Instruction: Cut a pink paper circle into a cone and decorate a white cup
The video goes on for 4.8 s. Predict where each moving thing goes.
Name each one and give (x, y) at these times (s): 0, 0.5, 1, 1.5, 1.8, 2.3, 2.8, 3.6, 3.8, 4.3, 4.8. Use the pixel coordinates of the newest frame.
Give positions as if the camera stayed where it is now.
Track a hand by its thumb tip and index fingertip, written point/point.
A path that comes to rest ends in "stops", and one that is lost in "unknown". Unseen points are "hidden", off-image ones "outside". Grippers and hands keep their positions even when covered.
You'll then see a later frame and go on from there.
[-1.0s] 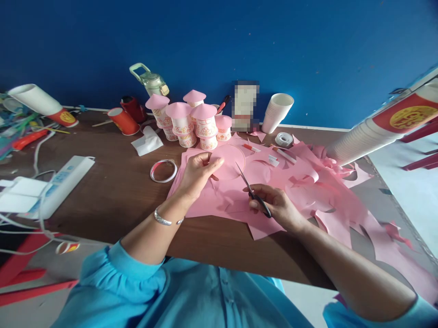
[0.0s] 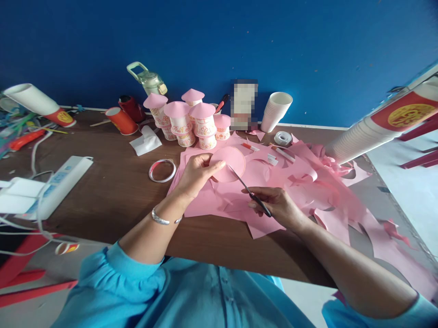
black-handled scissors: (250, 193) (251, 193) (251, 192) (250, 192) (251, 192) (250, 193) (250, 192) (250, 193) (250, 193) (249, 194) (256, 183)
left hand: (228, 162)/(218, 169) (228, 163)/(218, 170) (229, 163)/(214, 172) (230, 164)/(215, 172) (230, 163)/(219, 171) (227, 162)/(221, 168) (229, 163)/(222, 169) (229, 164)/(220, 170) (229, 164)/(221, 170) (228, 160)/(221, 166) (226, 160)/(222, 156)
right hand: (245, 204)/(239, 192) (246, 205)/(240, 191) (246, 205)/(240, 191) (246, 204)/(240, 191) (246, 205)/(240, 190) (246, 205)/(240, 191) (246, 204)/(239, 191) (246, 205)/(240, 191) (247, 204)/(240, 191) (246, 204)/(239, 192) (265, 188)/(261, 175)

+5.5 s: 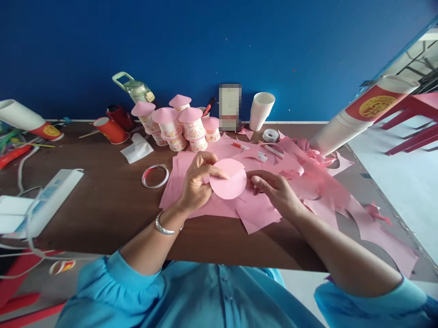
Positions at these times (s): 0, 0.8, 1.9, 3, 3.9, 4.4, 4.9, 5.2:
pink paper circle: (228, 179) (233, 186) (234, 192) (231, 194) (231, 191) (222, 183) (215, 183) (211, 183)
left hand: (229, 175)/(225, 182) (235, 187)/(228, 190) (240, 194)/(224, 195) (237, 183)/(223, 193) (239, 190)/(225, 192) (227, 167)/(214, 179) unknown
right hand: (248, 178)/(242, 179) (242, 188)/(244, 191) (242, 188)/(243, 181) (242, 187)/(245, 196) (243, 184)/(245, 196) (235, 196)/(238, 204) (252, 181)/(244, 179) (259, 164)/(255, 167)

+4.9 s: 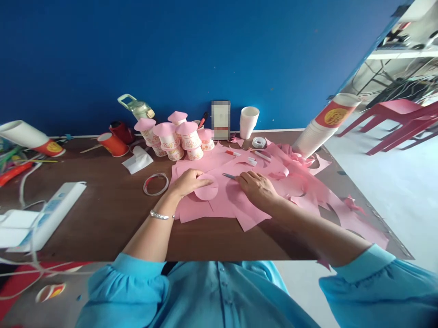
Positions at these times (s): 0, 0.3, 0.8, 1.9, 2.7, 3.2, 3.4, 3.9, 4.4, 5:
white pen with red cap: (233, 153) (233, 153) (233, 153) (233, 153) (233, 153) (231, 151) (230, 150) (217, 171) (224, 167) (223, 162)
right hand: (246, 183)/(239, 182) (251, 168)/(248, 171) (247, 162)/(249, 158) (246, 163)/(251, 157) (252, 151)/(247, 146) unknown

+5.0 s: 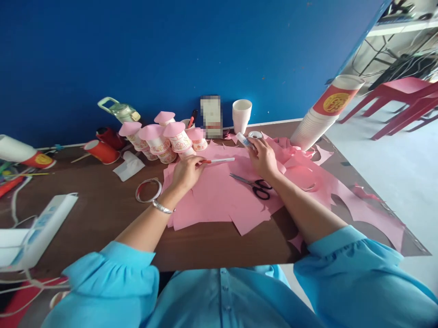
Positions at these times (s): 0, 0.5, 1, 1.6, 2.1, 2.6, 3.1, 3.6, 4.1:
white and blue glue stick: (245, 141) (220, 169) (221, 161) (210, 177) (210, 179) (209, 179) (216, 175) (214, 180) (212, 180)
left hand: (206, 164)/(207, 160) (216, 173)/(216, 166) (201, 171)/(203, 166) (208, 180)/(206, 176) (208, 183)/(205, 179) (208, 183)/(206, 179) (212, 191)/(208, 175) (199, 190)/(199, 191) (201, 190)/(199, 193)
right hand: (247, 147)/(242, 141) (219, 174)/(217, 170) (227, 160)/(230, 168) (213, 179)/(215, 174) (216, 175)/(222, 185) (215, 177)/(222, 186) (217, 177)/(218, 174) (207, 184)/(206, 181) (207, 184)/(207, 183)

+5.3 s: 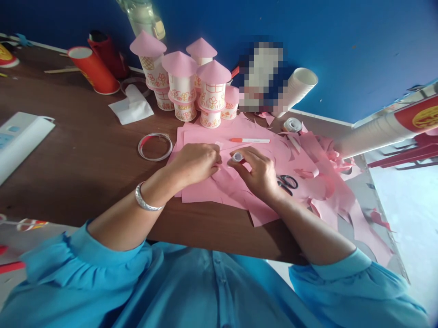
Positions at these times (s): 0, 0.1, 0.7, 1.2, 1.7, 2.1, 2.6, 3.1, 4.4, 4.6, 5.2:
white and blue glue stick: (238, 158) (238, 157) (245, 156) (236, 160) (256, 150) (234, 161) (240, 159) (254, 155) (243, 161) (240, 158) (238, 153)
left hand: (217, 165)/(216, 164) (219, 164)/(216, 162) (216, 164)/(216, 165) (217, 165)/(216, 164) (216, 163)/(214, 165) (217, 164)/(216, 163) (216, 164)/(215, 165) (217, 161)/(214, 164) (245, 167)/(248, 149) (246, 163)/(249, 154) (244, 157)/(241, 148)
right hand: (231, 158)/(231, 160) (229, 160)/(229, 160) (239, 157)/(238, 155) (229, 162)/(229, 163) (245, 153)/(243, 152) (229, 163)/(228, 163) (235, 159)/(233, 157) (243, 155)/(241, 153) (257, 152)/(247, 156) (255, 152)/(241, 165) (253, 155)/(245, 155)

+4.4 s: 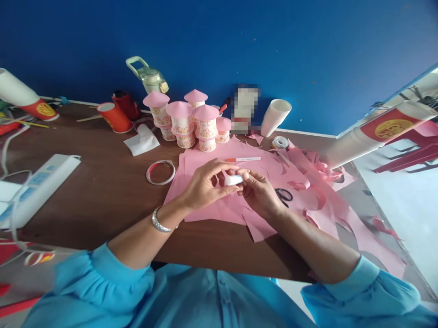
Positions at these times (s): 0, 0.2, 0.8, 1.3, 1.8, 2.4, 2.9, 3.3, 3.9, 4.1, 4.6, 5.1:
white and blue glue stick: (234, 179) (231, 177) (228, 173) (227, 173) (228, 173) (230, 172) (232, 173) (236, 171) (256, 158) (255, 161) (258, 165) (258, 165)
left hand: (237, 184)/(237, 169) (236, 181)/(238, 174) (234, 177)/(232, 169) (232, 178)/(232, 168) (231, 178)/(232, 168) (228, 173)/(230, 158) (223, 172)/(231, 155) (220, 172)/(231, 155) (219, 168)/(229, 154) (220, 167)/(224, 155) (217, 184)/(225, 161) (217, 185)/(230, 162)
right hand: (244, 171)/(238, 175) (242, 171)/(234, 183) (241, 174)/(236, 174) (242, 172)/(235, 178) (241, 174)/(233, 177) (234, 182)/(233, 179) (236, 182)/(233, 182) (242, 176)/(238, 184) (261, 163)/(257, 159) (262, 165)/(258, 160) (249, 172)/(248, 167) (226, 197)/(236, 186)

